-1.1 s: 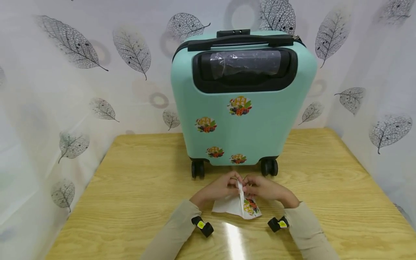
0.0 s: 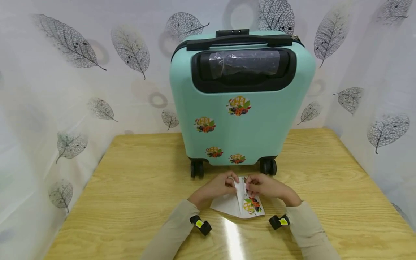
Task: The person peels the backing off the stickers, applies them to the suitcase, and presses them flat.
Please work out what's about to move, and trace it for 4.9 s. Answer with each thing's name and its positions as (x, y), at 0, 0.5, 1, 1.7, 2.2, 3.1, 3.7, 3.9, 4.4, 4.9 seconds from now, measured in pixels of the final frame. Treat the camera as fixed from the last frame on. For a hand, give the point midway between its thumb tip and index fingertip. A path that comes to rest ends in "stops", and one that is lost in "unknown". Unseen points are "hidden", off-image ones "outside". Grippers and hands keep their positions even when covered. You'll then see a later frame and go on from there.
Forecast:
colorful fruit sticker: (249, 189) (251, 189) (258, 190) (262, 186) (265, 182) (266, 178) (264, 176) (263, 173) (262, 165) (255, 166)
colorful fruit sticker: (252, 206) (253, 209) (253, 208) (250, 208) (251, 205) (258, 216) stops
left hand: (238, 188) (238, 191) (237, 192) (234, 191) (234, 191) (234, 188) (242, 179) (245, 178) (253, 178) (252, 176)
right hand: (247, 189) (251, 191) (258, 189) (269, 188) (274, 185) (277, 184) (274, 180) (274, 178) (270, 172) (264, 174)

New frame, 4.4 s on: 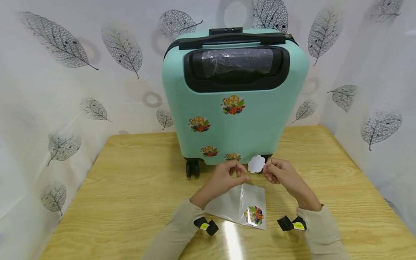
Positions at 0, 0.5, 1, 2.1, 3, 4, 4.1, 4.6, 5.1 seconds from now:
colorful fruit sticker: (257, 164) (250, 165) (250, 165) (248, 166) (253, 158) (266, 128) (267, 125) (267, 119) (267, 119)
left hand: (248, 177) (247, 176) (244, 172) (239, 166) (242, 159) (253, 132) (253, 130) (254, 125) (255, 124)
right hand: (265, 171) (259, 173) (255, 171) (258, 168) (262, 161) (276, 130) (276, 127) (276, 122) (277, 121)

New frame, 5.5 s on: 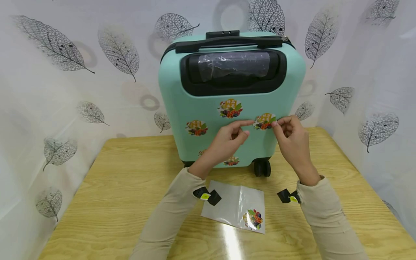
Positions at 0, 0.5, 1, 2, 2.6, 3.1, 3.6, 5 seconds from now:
left hand: (252, 126) (253, 126) (252, 127) (264, 125) (261, 123) (259, 129) (259, 134) (224, 176)
right hand: (274, 124) (275, 123) (277, 125) (268, 121) (268, 119) (270, 127) (267, 133) (270, 183)

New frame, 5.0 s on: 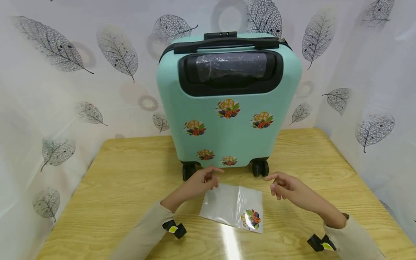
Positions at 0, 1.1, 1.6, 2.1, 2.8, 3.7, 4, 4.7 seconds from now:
colorful fruit sticker: (251, 219) (251, 219) (249, 218) (250, 218) (248, 215) (244, 210) (242, 210) hidden
left hand: (222, 176) (231, 205) (237, 208) (243, 212) (240, 209) (236, 205) stops
right hand: (268, 183) (257, 220) (255, 220) (253, 218) (252, 215) (244, 213) (242, 213) (238, 213)

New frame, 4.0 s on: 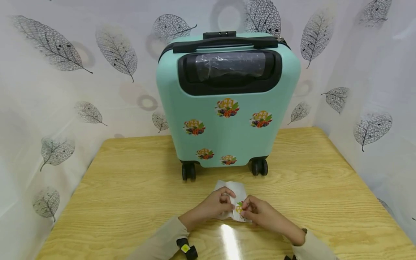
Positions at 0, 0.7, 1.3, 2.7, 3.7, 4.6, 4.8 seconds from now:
white sticker backing sheet: (233, 201) (234, 202) (235, 202) (232, 201) (228, 201) (224, 199) (224, 198)
colorful fruit sticker: (242, 209) hidden hidden hidden (245, 209) (250, 205) (252, 204)
left hand: (235, 203) (236, 202) (236, 205) (234, 205) (229, 209) (225, 208) (225, 207)
right hand: (241, 212) (238, 212) (237, 211) (239, 211) (246, 210) (259, 205) (262, 203)

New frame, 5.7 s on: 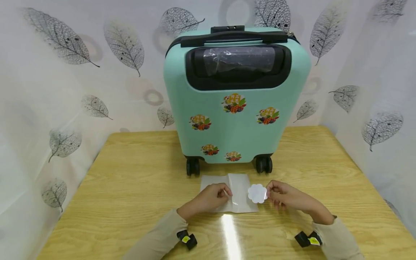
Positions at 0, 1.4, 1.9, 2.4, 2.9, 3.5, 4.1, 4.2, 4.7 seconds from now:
colorful fruit sticker: (257, 194) (255, 191) (254, 189) (251, 188) (252, 187) (254, 187) (256, 183) (256, 182) (257, 172)
left hand: (230, 199) (250, 203) (248, 196) (244, 188) (244, 186) (245, 187) (246, 183) (246, 182) (248, 170)
right hand: (267, 195) (263, 191) (262, 192) (267, 187) (263, 189) (260, 192) (263, 188) (264, 188) (265, 177)

